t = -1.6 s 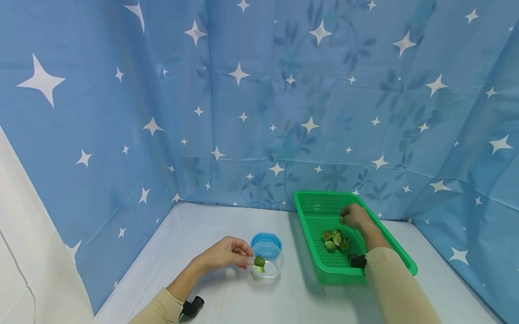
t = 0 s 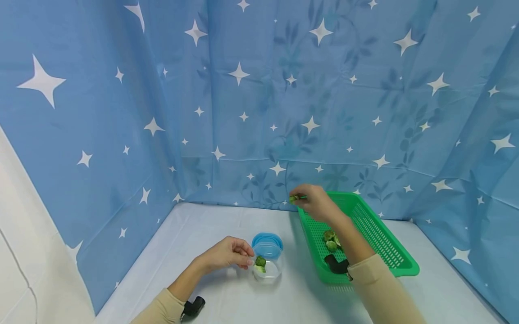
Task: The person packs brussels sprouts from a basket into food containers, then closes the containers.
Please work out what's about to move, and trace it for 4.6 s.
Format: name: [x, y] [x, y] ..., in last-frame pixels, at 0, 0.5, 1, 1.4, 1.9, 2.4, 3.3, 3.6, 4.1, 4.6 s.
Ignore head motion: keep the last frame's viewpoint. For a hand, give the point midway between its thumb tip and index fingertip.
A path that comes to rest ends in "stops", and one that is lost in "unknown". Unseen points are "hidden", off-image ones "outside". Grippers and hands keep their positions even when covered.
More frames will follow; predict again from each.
green brussels sprout half: [294, 199] [278, 212] [273, 224] [271, 235] [271, 243] [269, 254] [268, 268] stops
right hand: [295, 202] [281, 215] [276, 229] [274, 238] [274, 246] [272, 257] [272, 270] stops

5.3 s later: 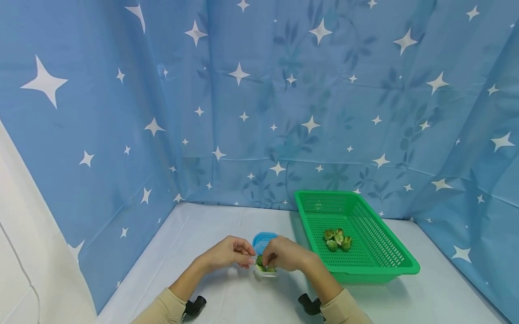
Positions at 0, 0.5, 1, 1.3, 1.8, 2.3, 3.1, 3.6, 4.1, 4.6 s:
right hand: [270, 268] [270, 268] [268, 269] [269, 269] [270, 266] [270, 245] [290, 213] [309, 203] [322, 201] [328, 203]

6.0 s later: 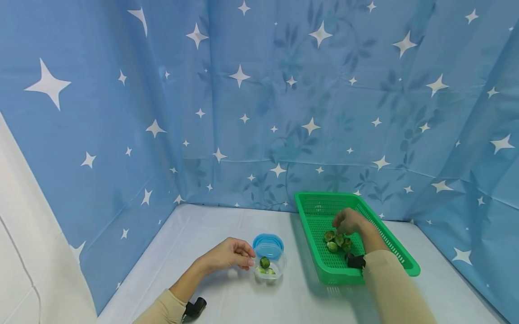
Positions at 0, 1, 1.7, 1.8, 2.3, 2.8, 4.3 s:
light green brussels sprout half: [339, 239] [339, 241] [339, 241] [338, 241] [338, 239] [336, 233] [298, 210]
right hand: [340, 230] [342, 238] [342, 240] [343, 240] [342, 237] [340, 230] [301, 209]

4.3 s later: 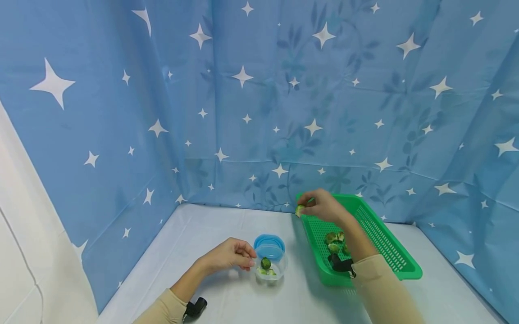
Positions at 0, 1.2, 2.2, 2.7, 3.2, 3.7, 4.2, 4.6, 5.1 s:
light green brussels sprout half: [299, 212] [273, 226] [272, 244] [274, 253] [274, 259] [273, 261] [274, 264] stops
right hand: [303, 210] [276, 227] [275, 245] [276, 254] [276, 261] [275, 264] stops

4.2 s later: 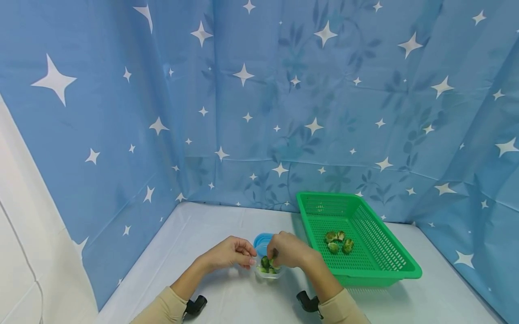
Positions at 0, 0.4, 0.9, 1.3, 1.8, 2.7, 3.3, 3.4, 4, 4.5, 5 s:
right hand: [276, 265] [276, 263] [279, 263] [274, 262] [272, 264] [271, 261] [271, 253] [272, 249] [276, 228] [286, 209] [303, 197]

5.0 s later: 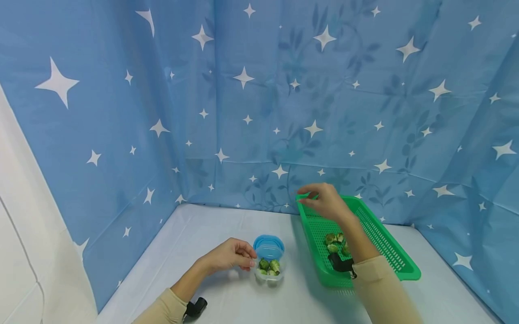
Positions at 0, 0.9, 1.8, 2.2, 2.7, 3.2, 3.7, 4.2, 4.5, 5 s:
yellowish brussels sprout half: [331, 238] [331, 238] [331, 238] [331, 238] [330, 239] [329, 239] [329, 236] [324, 229] [316, 219] [300, 209]
right hand: [303, 199] [321, 205] [324, 222] [325, 231] [330, 238] [331, 238] [331, 234] [326, 225] [319, 217] [304, 207]

